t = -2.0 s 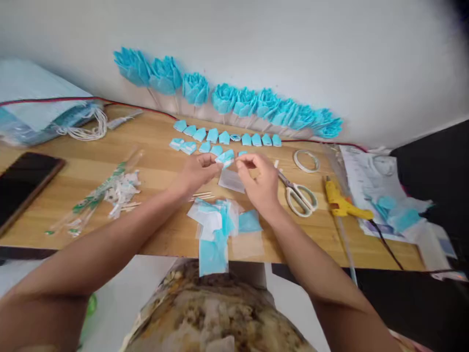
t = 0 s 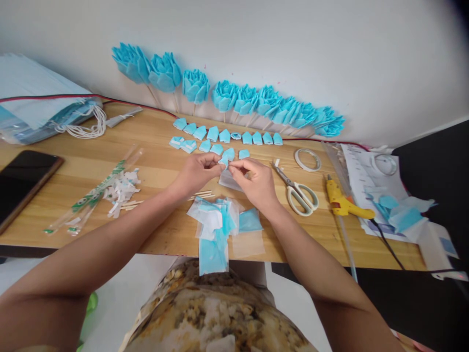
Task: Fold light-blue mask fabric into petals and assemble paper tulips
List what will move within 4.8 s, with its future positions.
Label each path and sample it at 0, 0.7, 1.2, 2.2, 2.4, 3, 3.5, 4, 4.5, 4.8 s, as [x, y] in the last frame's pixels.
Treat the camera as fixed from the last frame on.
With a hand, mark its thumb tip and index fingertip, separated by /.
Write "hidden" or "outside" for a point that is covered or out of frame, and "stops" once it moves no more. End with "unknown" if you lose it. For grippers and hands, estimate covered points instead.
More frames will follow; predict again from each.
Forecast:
right hand: [232, 168]/[227, 171] [235, 166]/[230, 167] [232, 166]/[233, 145] [235, 164]/[236, 142] [242, 160]/[242, 144] [232, 167]/[227, 171] [234, 167]/[230, 173] stops

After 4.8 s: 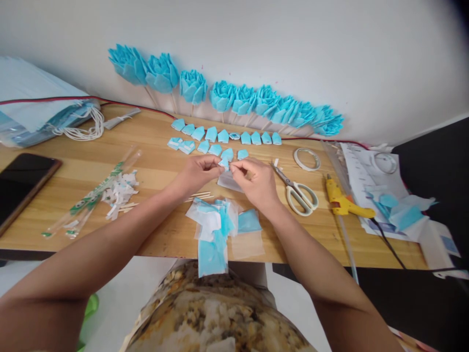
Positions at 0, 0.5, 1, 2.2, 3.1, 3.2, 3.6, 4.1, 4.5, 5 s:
right hand: [233, 168]/[229, 174] [237, 163]/[232, 169] [231, 167]/[225, 168] [243, 157]/[237, 166] [229, 169]/[228, 170] [228, 169]/[228, 171] [232, 165]/[232, 168] [231, 165]/[234, 172] [230, 168]/[233, 173] [230, 172]/[230, 178]

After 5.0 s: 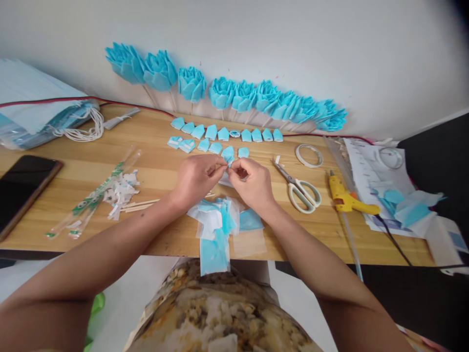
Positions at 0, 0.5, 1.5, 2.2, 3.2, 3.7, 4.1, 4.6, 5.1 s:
left hand: [223, 166]/[227, 169] [220, 168]/[225, 172] [219, 170]/[223, 173] [224, 168]/[226, 172] [219, 159]/[218, 164] [222, 155]/[219, 160] [220, 153]/[213, 162] [218, 147]/[217, 159] [223, 154]/[219, 158]
right hand: [231, 170]/[231, 177] [231, 172]/[231, 177] [230, 172]/[230, 177] [231, 171]/[232, 176] [231, 169]/[233, 173] [232, 165]/[234, 171] [235, 161]/[237, 167] stops

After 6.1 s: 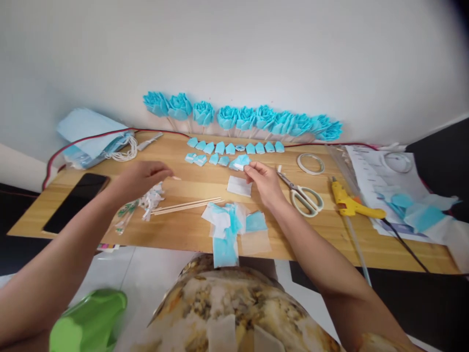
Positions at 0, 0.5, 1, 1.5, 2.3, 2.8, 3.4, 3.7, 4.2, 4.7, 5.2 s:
left hand: [174, 172]/[171, 177] [213, 177]/[214, 183] [232, 171]/[234, 174] [234, 171]/[237, 176] [228, 177]/[233, 177] [232, 175]/[232, 179] [230, 174]/[230, 178] [220, 166]/[220, 171] [159, 179]/[160, 187] [155, 181]/[158, 183] [162, 182]/[160, 179]
right hand: [244, 167]/[246, 174] [239, 171]/[241, 180] [241, 172]/[240, 179] [240, 174]/[242, 180] [239, 177]/[239, 183] [239, 178]/[240, 184] [238, 178]/[240, 184] [242, 173]/[243, 178] stops

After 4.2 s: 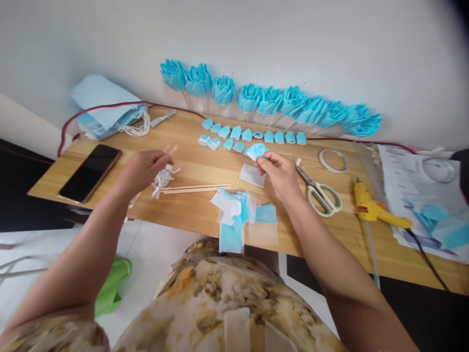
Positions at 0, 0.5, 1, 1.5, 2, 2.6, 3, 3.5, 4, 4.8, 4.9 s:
folded light-blue fabric petal: [256, 152] [255, 153] [255, 153] [249, 156] [248, 157] [248, 167] [267, 153] [281, 159] [276, 155] [280, 153] [280, 153]
left hand: [170, 158]/[171, 167] [166, 160]/[169, 163] [173, 162]/[171, 159] [198, 159]/[199, 163] [242, 161]/[238, 166] [242, 167]/[238, 170] [242, 150]/[237, 162] [245, 150]/[240, 159] [240, 153]/[235, 162] [241, 154]/[237, 156] [241, 152]/[234, 158]
right hand: [257, 160]/[258, 165] [256, 162]/[256, 166] [254, 162]/[256, 167] [250, 165]/[252, 171] [251, 166]/[252, 173] [258, 159]/[256, 165] [280, 146]/[278, 151] [292, 152]/[289, 154] [285, 147]/[278, 149] [268, 169]/[263, 169] [263, 172]/[262, 172]

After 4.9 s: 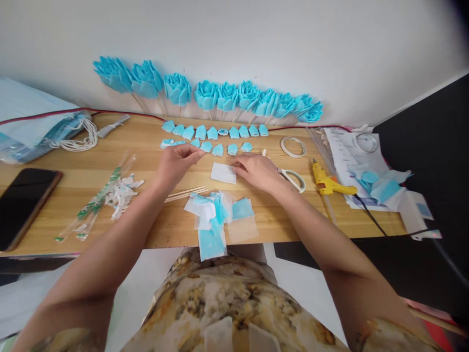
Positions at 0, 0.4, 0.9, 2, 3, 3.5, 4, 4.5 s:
white rectangle of mask fabric: [224, 173] [223, 173] [221, 171] [217, 170] [218, 173] [219, 176] [220, 178] [210, 156]
left hand: [205, 153]/[200, 159] [207, 152]/[204, 164] [215, 159]/[214, 148] [219, 167]/[214, 169] [217, 166]/[214, 173] [215, 168]/[218, 173] [216, 169]/[216, 177] [206, 150]/[209, 153]
right hand: [233, 168]/[233, 168] [234, 168]/[232, 169] [231, 166]/[228, 158] [265, 138]/[254, 134] [227, 132]/[216, 132] [198, 133]/[192, 139] unknown

